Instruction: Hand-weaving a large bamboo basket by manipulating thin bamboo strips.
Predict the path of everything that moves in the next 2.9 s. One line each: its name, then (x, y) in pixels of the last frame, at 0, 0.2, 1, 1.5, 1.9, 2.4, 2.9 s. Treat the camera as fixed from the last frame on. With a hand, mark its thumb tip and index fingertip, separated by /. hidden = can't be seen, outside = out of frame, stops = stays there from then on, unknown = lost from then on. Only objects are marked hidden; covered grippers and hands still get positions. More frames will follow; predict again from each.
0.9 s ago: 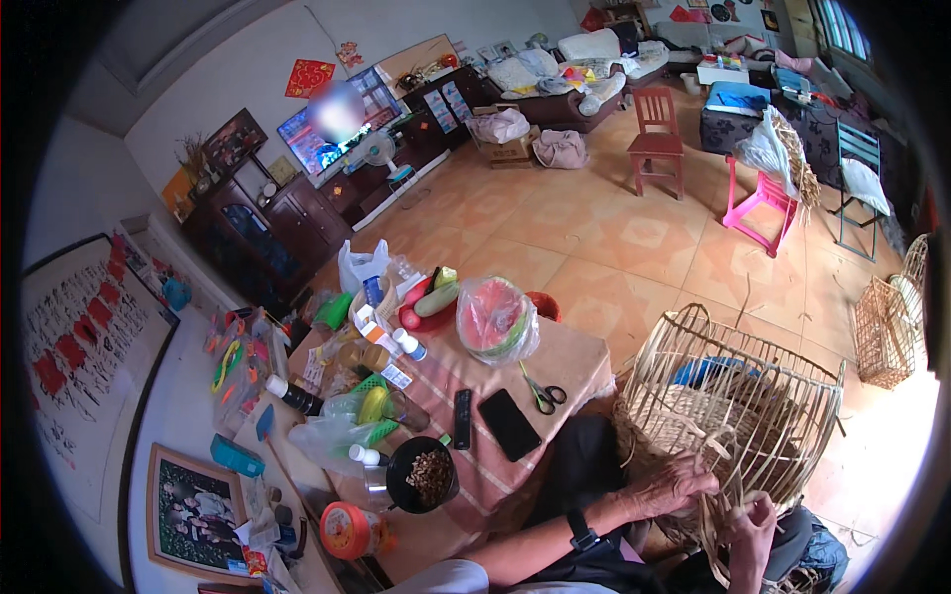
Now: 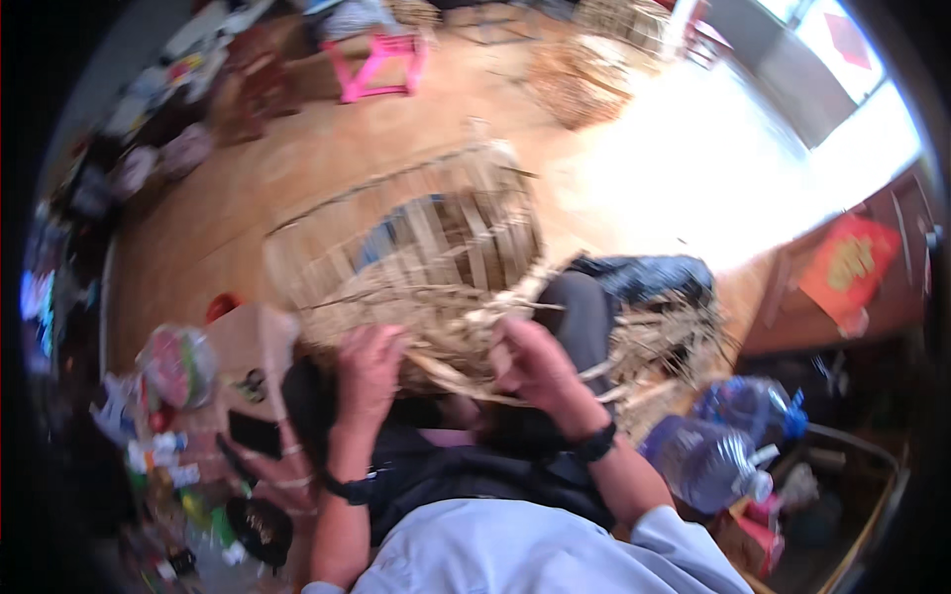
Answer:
large woven bamboo basket: (409, 275) (428, 261) (428, 254) (431, 249) (433, 242) (424, 248) (383, 278)
thin bamboo strip: hidden hidden hidden (623, 339) (642, 329) (641, 336) (543, 384)
left hand: (400, 342)/(397, 333) (397, 339)/(392, 337) (367, 348)/(361, 352) (371, 350)/(361, 357) (378, 348)/(370, 351) (449, 344)/(463, 337) (342, 339)/(369, 351)
right hand: (507, 326)/(496, 352) (537, 375)/(524, 406) (628, 350)/(630, 351) (620, 350)/(624, 349) (642, 328)/(641, 336) (641, 348)/(636, 345) (538, 385)/(539, 390)

